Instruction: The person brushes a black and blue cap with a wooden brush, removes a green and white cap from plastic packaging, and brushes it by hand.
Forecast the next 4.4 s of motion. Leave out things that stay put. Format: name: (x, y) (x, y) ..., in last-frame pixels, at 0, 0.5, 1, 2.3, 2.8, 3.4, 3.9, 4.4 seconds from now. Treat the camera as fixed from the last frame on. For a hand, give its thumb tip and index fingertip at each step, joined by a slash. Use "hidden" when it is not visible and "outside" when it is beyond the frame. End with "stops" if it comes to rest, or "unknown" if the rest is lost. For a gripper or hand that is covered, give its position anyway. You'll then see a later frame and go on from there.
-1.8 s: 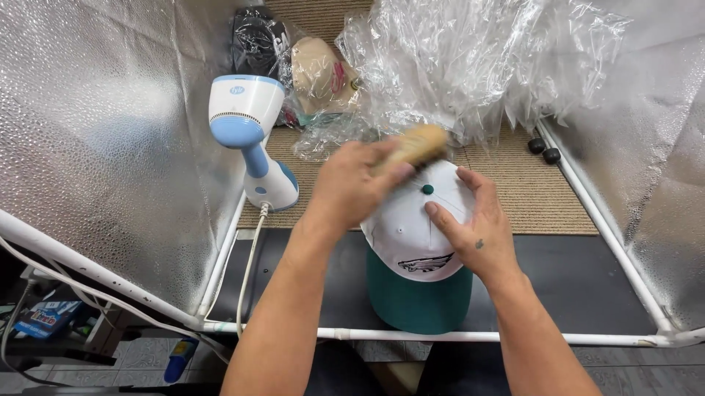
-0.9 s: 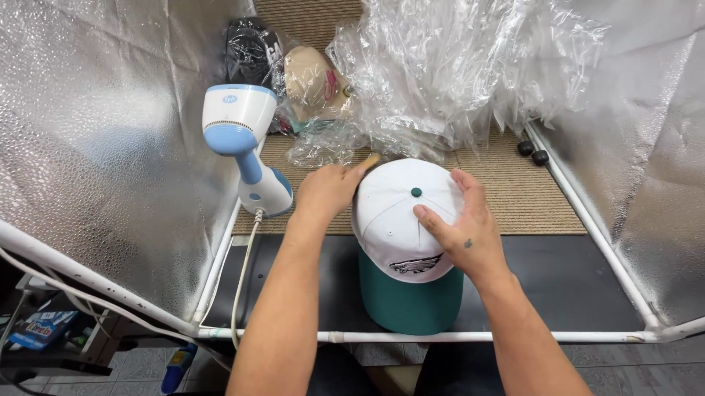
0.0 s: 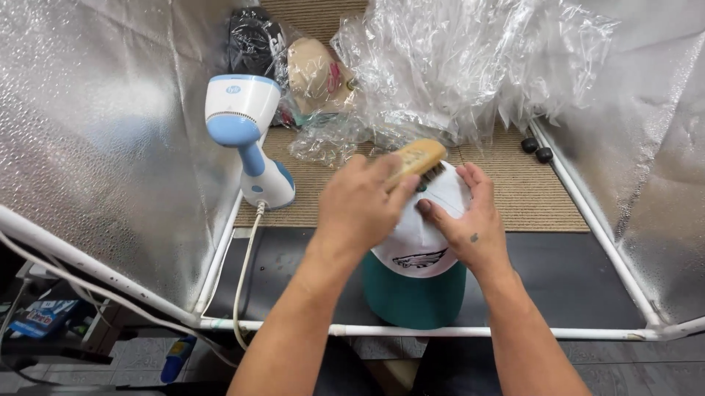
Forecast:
wooden brush: (412, 165) (398, 175) (361, 178) (420, 176) (331, 194) (342, 222) (398, 165) (426, 159)
left hand: (404, 172)/(386, 160) (404, 192)/(382, 175) (365, 196)/(346, 182) (413, 197)/(392, 174) (335, 209)/(328, 207) (340, 226)/(340, 232) (399, 190)/(384, 163) (413, 185)/(400, 159)

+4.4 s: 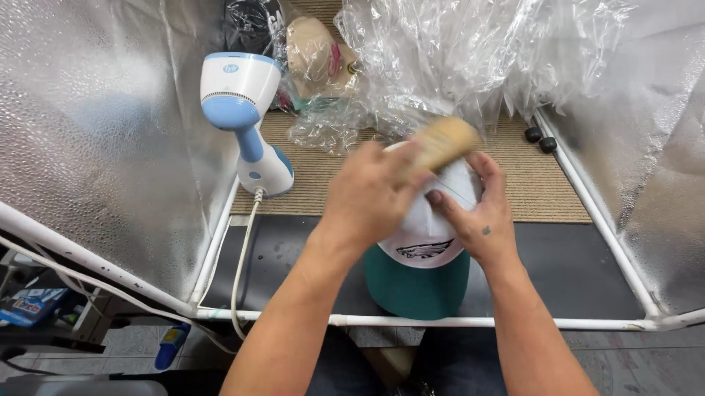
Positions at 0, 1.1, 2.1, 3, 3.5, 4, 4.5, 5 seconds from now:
wooden brush: (437, 148) (441, 149) (446, 176) (353, 220) (365, 242) (384, 192) (476, 140) (449, 131)
left hand: (423, 175)/(409, 148) (422, 144)/(416, 133) (428, 195)/(414, 164) (371, 246)/(337, 221) (352, 236)/(348, 211) (365, 223)/(349, 174) (456, 234)/(437, 205) (460, 240)/(446, 208)
right hand: (432, 193)/(476, 159) (433, 195)/(507, 159) (436, 195)/(507, 159) (428, 160)/(435, 143) (425, 161)/(433, 144) (464, 145)/(462, 122) (482, 186)/(481, 159) (458, 161)/(451, 141)

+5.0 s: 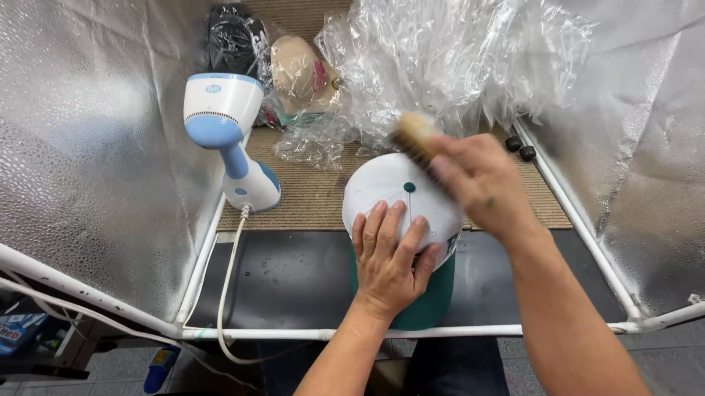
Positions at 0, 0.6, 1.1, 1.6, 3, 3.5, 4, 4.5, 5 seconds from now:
wooden brush: (424, 143) (406, 166) (430, 155) (405, 164) (441, 189) (439, 148) (426, 143) (440, 164) (455, 187)
left hand: (439, 249)/(423, 218) (437, 250)/(421, 220) (436, 250)/(422, 219) (433, 259)/(422, 221) (370, 161)/(374, 157) (367, 160)/(372, 155) (361, 160)/(368, 161) (362, 159)/(359, 167) (363, 161)/(361, 168)
right hand: (434, 171)/(427, 152) (433, 175)/(425, 159) (443, 159)/(437, 149) (419, 157)/(416, 148) (470, 202)/(473, 175) (446, 164)/(440, 152) (438, 154)/(434, 146) (431, 159)/(432, 163) (473, 205)/(475, 179)

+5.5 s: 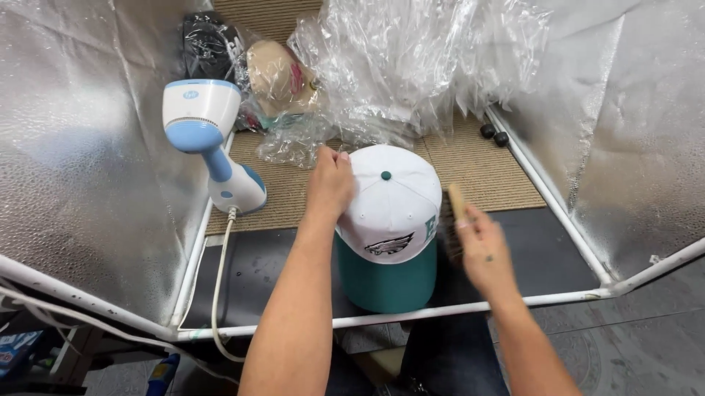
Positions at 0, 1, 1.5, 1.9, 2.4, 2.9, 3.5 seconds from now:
wooden brush: (456, 217) (438, 151) (380, 228) (414, 221) (363, 278) (463, 241) (391, 275)
left hand: (341, 153)/(341, 163) (345, 152)/(347, 159) (352, 153)/(354, 160) (357, 151)/(361, 150) stops
right hand: (465, 221)/(470, 202) (439, 175)/(441, 158) (401, 250)/(397, 224) (422, 254)/(427, 223) (383, 288)/(373, 276) (465, 255)/(473, 229) (427, 272)/(414, 259)

